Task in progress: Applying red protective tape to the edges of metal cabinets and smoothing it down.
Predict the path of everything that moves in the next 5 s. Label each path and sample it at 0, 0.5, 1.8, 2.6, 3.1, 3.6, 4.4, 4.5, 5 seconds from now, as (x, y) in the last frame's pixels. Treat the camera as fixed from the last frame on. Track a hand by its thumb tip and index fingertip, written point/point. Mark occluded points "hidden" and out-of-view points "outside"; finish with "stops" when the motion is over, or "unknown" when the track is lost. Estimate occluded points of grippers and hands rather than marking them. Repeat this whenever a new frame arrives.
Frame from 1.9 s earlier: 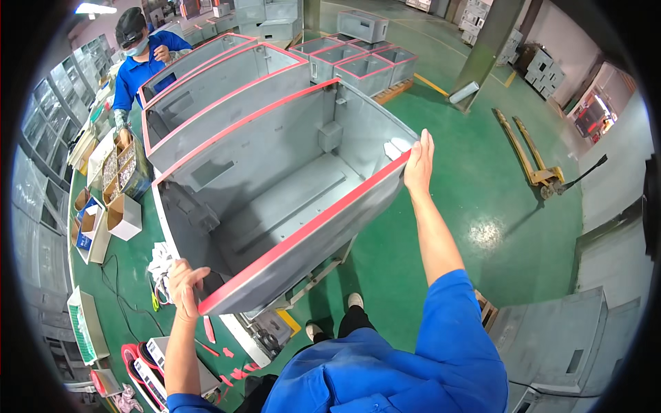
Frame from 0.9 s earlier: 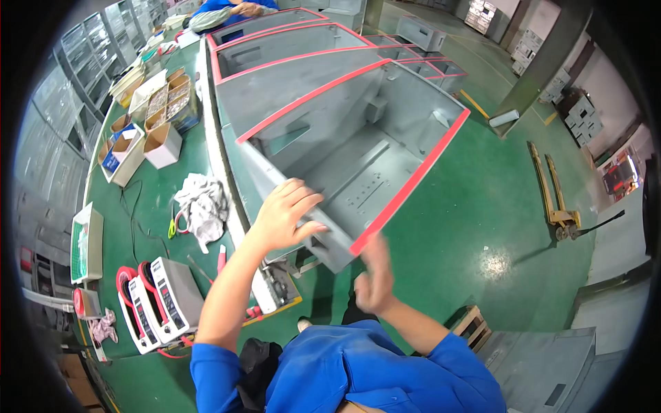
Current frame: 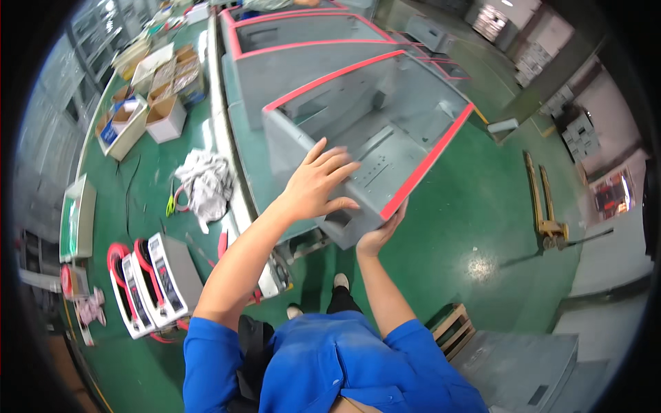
red tape strip: hidden (183, 329) (342, 268) (327, 152) (328, 151) (324, 165) (321, 169) stops
left hand: (356, 206)/(350, 170) (195, 332)/(190, 332) (289, 284)/(290, 269) (245, 103)/(244, 102) (262, 89)/(258, 94) (268, 99)/(264, 101) (262, 103)/(262, 104) stops
right hand: (399, 217)/(407, 198) (325, 288)/(320, 288) (403, 256)/(400, 249) (408, 194)/(407, 193) (399, 196)/(399, 202) (387, 214)/(392, 220) stops

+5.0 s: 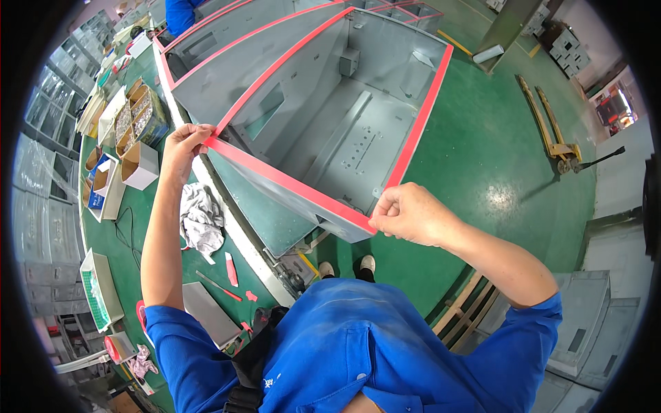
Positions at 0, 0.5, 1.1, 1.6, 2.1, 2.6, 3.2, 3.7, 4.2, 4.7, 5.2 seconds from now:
red tape strip: (289, 183) (290, 183) (289, 182) (283, 179) (283, 173) (282, 170) (282, 171) (283, 173) (296, 172) (282, 172) (285, 177)
right hand: (378, 222)/(383, 224) (378, 222)/(382, 225) (396, 225)/(395, 214) (385, 238)/(379, 222) (393, 237)/(386, 222) (394, 237)/(387, 220) (396, 238)/(387, 222) (396, 238)/(387, 222) (395, 238)/(386, 222) (397, 236)/(386, 223) (392, 233)/(382, 226)

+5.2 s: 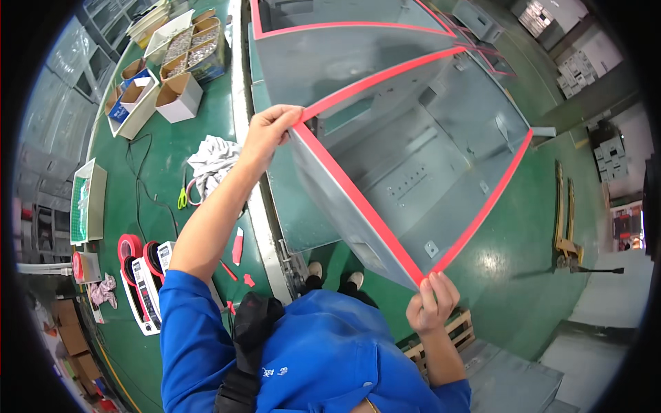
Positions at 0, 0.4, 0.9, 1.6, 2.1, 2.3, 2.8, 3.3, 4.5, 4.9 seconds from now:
gray metal cabinet: (408, 165) (417, 164) (421, 152) (421, 152) (421, 152) (421, 152) (421, 152) (421, 152) (402, 145) (378, 144)
red tape strip: (358, 199) (361, 202) (365, 213) stops
left hand: (298, 111)/(304, 113) (284, 112)/(294, 112) (306, 220)/(301, 199) (360, 244)/(369, 219) (326, 180)/(327, 153) (294, 144)/(295, 114) (355, 219)/(353, 186) (408, 315)/(413, 297) (344, 305)/(342, 291) (204, 329)/(192, 331)
right hand: (427, 288)/(425, 281) (434, 291)/(431, 285) (335, 152)/(311, 170) (333, 151)/(310, 166) (372, 130)/(346, 135) (394, 137)/(364, 141) (270, 140)/(256, 108) (375, 303)/(342, 280) (390, 302)/(375, 274) (273, 225)/(257, 194)

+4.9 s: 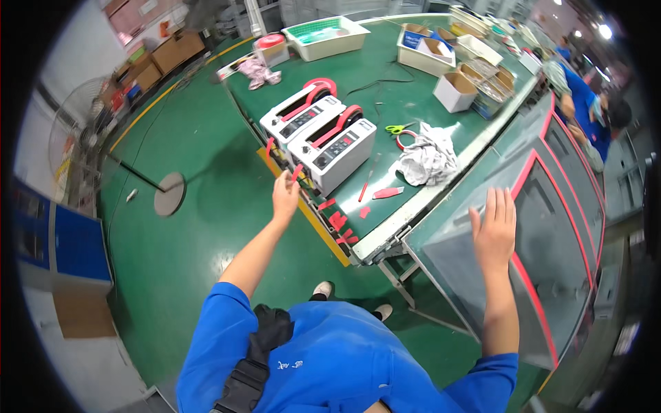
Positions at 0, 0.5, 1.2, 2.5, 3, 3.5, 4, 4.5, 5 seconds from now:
gray metal cabinet: (516, 258) (529, 273) stops
red tape strip: (295, 174) (307, 245) (462, 397) (580, 312) (574, 316) stops
left hand: (295, 184)/(286, 172) (313, 238)/(307, 241) (432, 388)/(434, 383) (551, 354)/(548, 356) (544, 368)/(542, 368) (542, 368)/(539, 371) stops
right hand: (473, 208)/(494, 188) (385, 280)/(402, 261) (488, 406)/(488, 405) (597, 282)/(596, 282) (591, 279)/(589, 278) stops

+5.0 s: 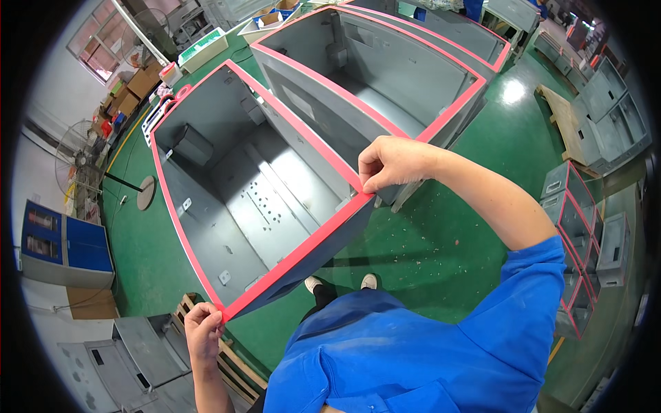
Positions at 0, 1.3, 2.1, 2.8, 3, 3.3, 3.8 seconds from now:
red tape strip: (299, 253) (299, 258) (286, 269) stops
left hand: (217, 313)/(214, 316) (219, 314)/(216, 317) (225, 309)/(226, 312) (230, 308)/(230, 312) (231, 309)/(231, 313) (231, 310)/(231, 314) (231, 308)/(222, 302)
right hand: (370, 189)/(375, 186) (376, 189)/(374, 186) (385, 176)/(386, 174) stops

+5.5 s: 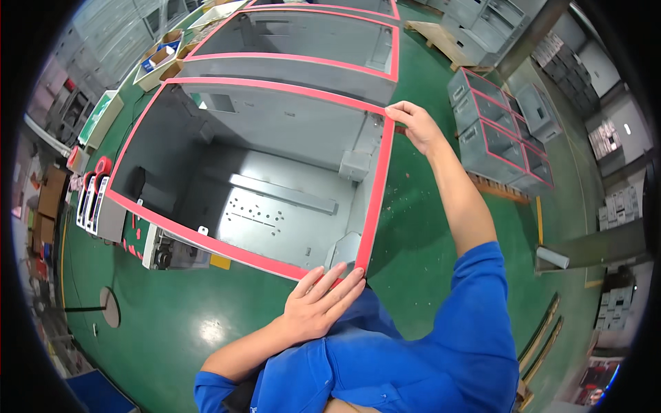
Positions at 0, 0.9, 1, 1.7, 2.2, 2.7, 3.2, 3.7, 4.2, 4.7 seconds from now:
left hand: (340, 300)/(358, 280) (368, 171)/(371, 166) (369, 172)/(373, 166) (369, 175)/(372, 168) (354, 188)/(345, 164) (357, 298)/(362, 269) (356, 298)/(359, 276) (340, 317)/(355, 299) (161, 230)/(154, 208) (128, 180)/(123, 161)
right hand: (389, 109)/(387, 113) (402, 142)/(395, 144) (402, 145)/(395, 147) (403, 164)/(395, 147) (384, 204)/(372, 187) (370, 251)/(355, 235) (399, 126)/(389, 102) (367, 283)/(361, 253) (340, 246)/(376, 203) (364, 148)/(395, 124)

